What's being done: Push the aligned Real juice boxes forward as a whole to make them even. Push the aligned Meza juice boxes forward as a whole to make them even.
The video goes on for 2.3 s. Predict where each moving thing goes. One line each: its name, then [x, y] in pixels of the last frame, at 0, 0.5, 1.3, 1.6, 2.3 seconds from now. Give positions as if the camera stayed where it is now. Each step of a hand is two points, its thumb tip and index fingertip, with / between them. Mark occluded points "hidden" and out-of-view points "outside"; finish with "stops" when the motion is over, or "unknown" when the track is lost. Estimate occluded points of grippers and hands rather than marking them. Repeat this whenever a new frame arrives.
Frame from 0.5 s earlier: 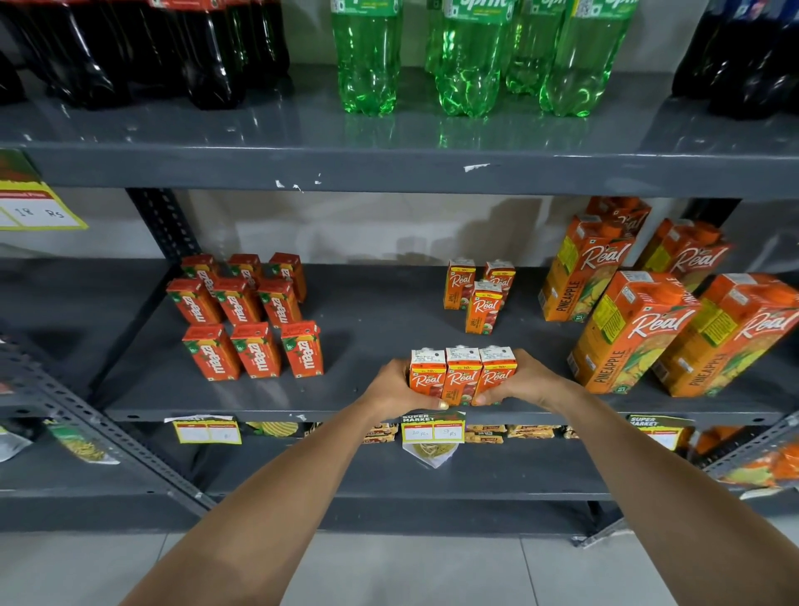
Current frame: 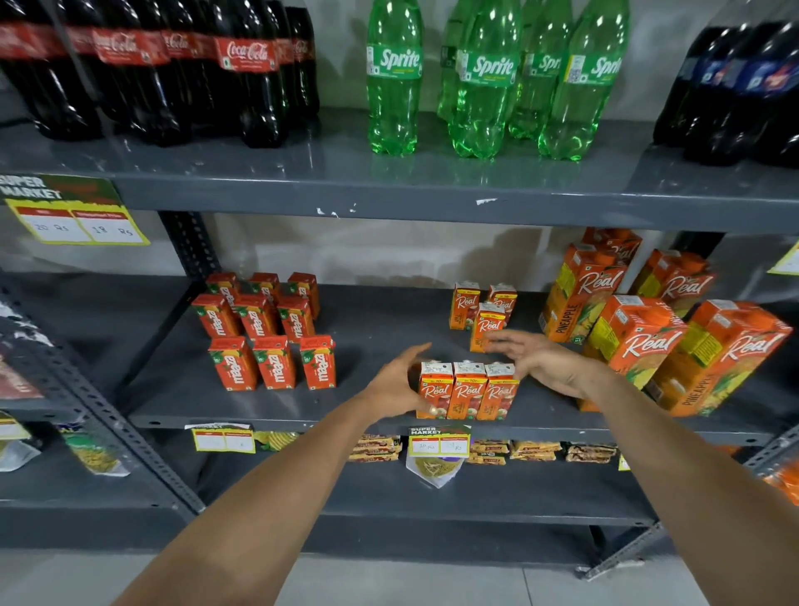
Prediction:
row of three small red Maaza juice boxes: [273, 362] [273, 362] [266, 361] [257, 373] [243, 386]
left hand: [432, 414]/[428, 347] [228, 348]/[241, 301] [250, 383]/[254, 350] [237, 397]/[240, 371] [222, 411]/[227, 383]
right hand: [514, 375]/[483, 337] [341, 354]/[339, 313] [273, 384]/[279, 361] [261, 396]/[271, 374] [249, 415]/[258, 389]

